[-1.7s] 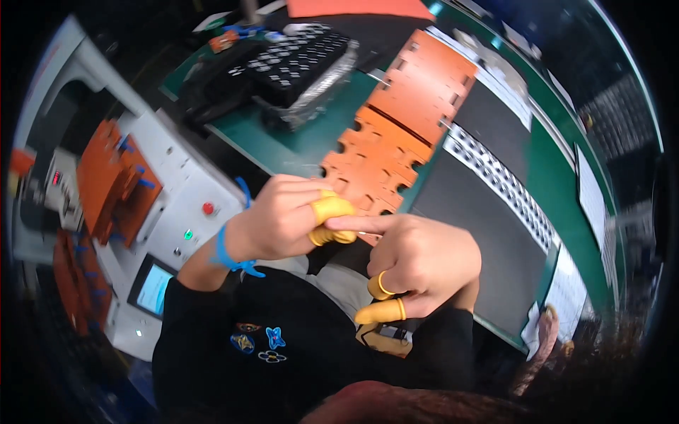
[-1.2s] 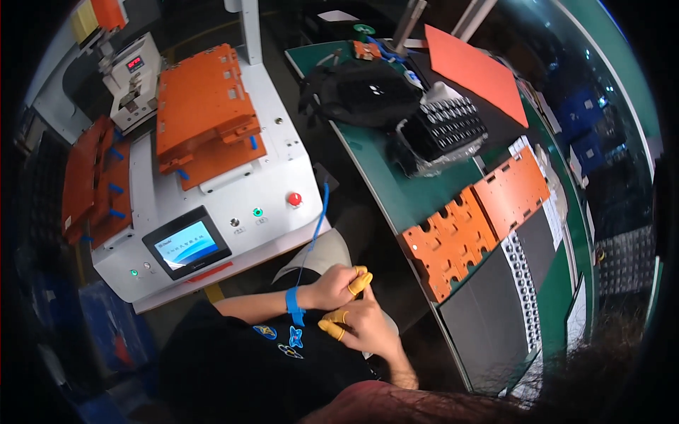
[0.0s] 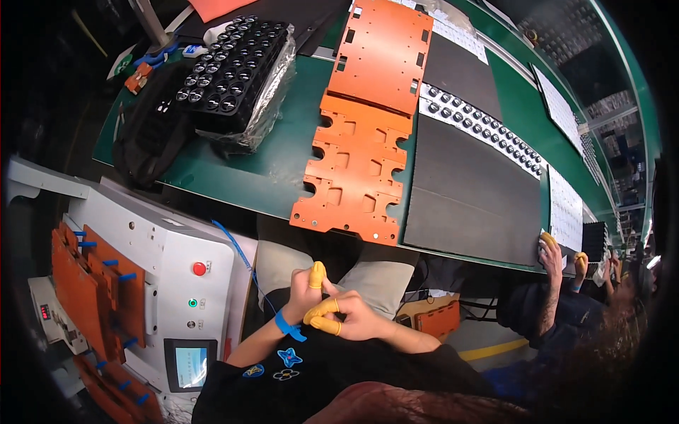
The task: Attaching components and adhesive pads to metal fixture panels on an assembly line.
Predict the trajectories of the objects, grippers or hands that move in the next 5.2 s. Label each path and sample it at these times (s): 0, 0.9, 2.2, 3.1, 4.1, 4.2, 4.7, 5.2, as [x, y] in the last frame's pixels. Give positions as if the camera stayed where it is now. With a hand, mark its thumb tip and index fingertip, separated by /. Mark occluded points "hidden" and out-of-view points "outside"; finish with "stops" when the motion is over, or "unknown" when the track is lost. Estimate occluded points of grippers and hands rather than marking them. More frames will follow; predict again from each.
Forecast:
left hand: [322, 266]/[322, 286] [317, 169]/[316, 150] [306, 171]/[313, 164] [314, 165]/[317, 157] [430, 142]/[433, 125] [434, 147]/[438, 135] [440, 138]/[435, 124] [442, 136]/[431, 131]
right hand: [312, 322]/[308, 318] [240, 133]/[237, 109] [227, 114]/[229, 100] [203, 107]/[208, 92] [460, 107]/[457, 99] [463, 104]/[463, 97] [415, 43]/[412, 40] [411, 59]/[408, 56]

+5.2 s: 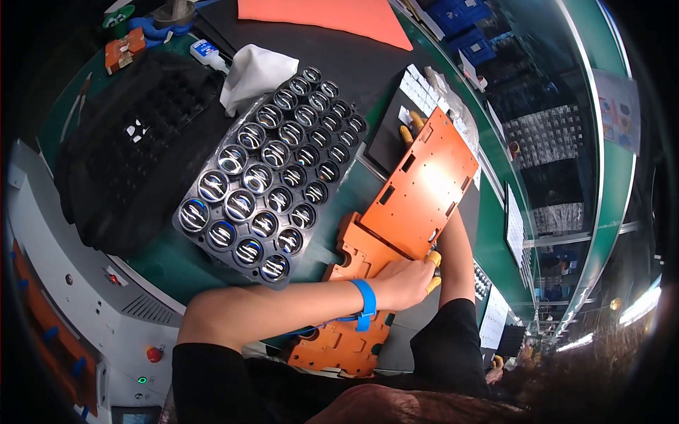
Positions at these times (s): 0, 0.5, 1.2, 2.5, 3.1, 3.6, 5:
round black lens: [434, 280] [438, 280] [423, 277] [422, 268] [419, 268] [419, 272] [419, 262]
small white square board: [406, 117] [423, 165] [444, 262] [439, 252] [438, 263] [434, 267] [431, 264]
left hand: [433, 282]/[422, 269] [434, 290]/[433, 275] [418, 289]/[431, 272] [409, 273]/[429, 262] [411, 268]/[434, 244] [412, 270]/[426, 260] [422, 254]/[419, 247]
right hand: [419, 166]/[416, 160] [427, 183]/[425, 177] [438, 266]/[443, 253] [419, 281]/[426, 261] [410, 279]/[424, 263] [408, 278]/[422, 269] [426, 268]/[413, 261]

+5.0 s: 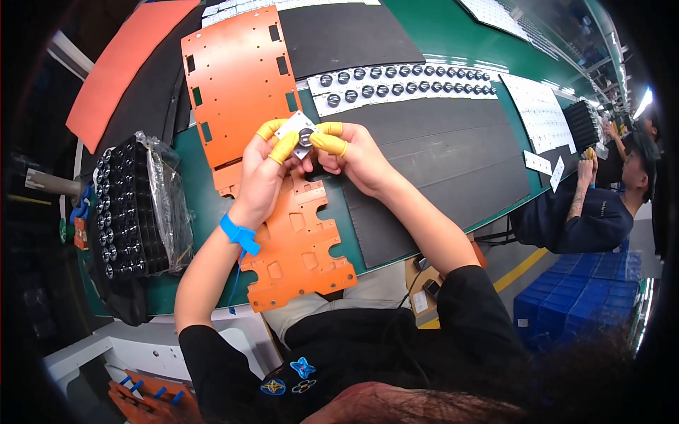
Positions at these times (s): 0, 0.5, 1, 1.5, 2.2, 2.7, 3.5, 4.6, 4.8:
small white square board: [298, 134] [305, 139] [289, 171] [233, 183] [228, 190] [228, 199] stops
small white square board: hidden hidden hidden hidden hidden hidden hidden [397, 19] [380, 12]
left hand: [290, 133]/[297, 125] [291, 151]/[280, 120] [294, 194]/[280, 181] [229, 181]/[216, 183] [221, 191]/[215, 195] [224, 182]/[208, 173] [286, 183]/[288, 173] [294, 179]/[295, 170] [301, 175]/[297, 157]
right hand: [315, 138]/[306, 141] [323, 128]/[311, 143] [289, 173]/[285, 174] [293, 149]/[281, 169] [290, 154]/[281, 176] [284, 159]/[276, 177] [383, 27]/[387, 21] [397, 18]/[402, 9] [380, 16]/[382, 2]

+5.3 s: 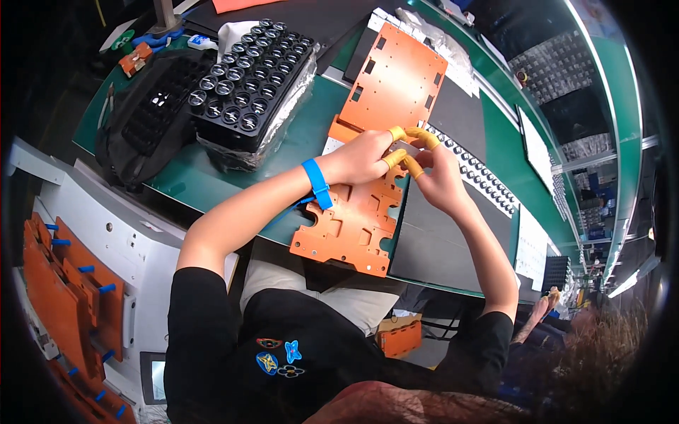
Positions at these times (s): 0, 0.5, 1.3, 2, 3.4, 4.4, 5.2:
small white square board: [404, 147] [399, 141] [391, 131] [393, 153] [398, 178] [396, 181] [394, 182]
round black lens: hidden hidden [277, 106] [391, 166] hidden hidden hidden
left hand: [404, 157]/[406, 142] [388, 155]/[395, 137] [386, 137]/[389, 128] [377, 165]/[391, 147] [370, 186]/[396, 175] [372, 189]/[384, 183] [372, 192]/[383, 181]
right hand: [408, 163]/[410, 133] [297, 128]/[290, 99] [272, 119]/[282, 91] [390, 177]/[400, 162] [397, 180]/[389, 185] [391, 183]/[392, 192] [436, 154]/[429, 162]

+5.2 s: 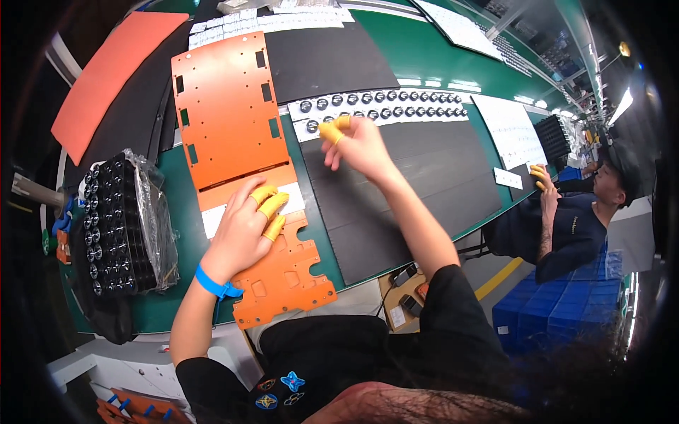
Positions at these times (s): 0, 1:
right hand: [320, 127]/[323, 138] [351, 38]/[347, 27]

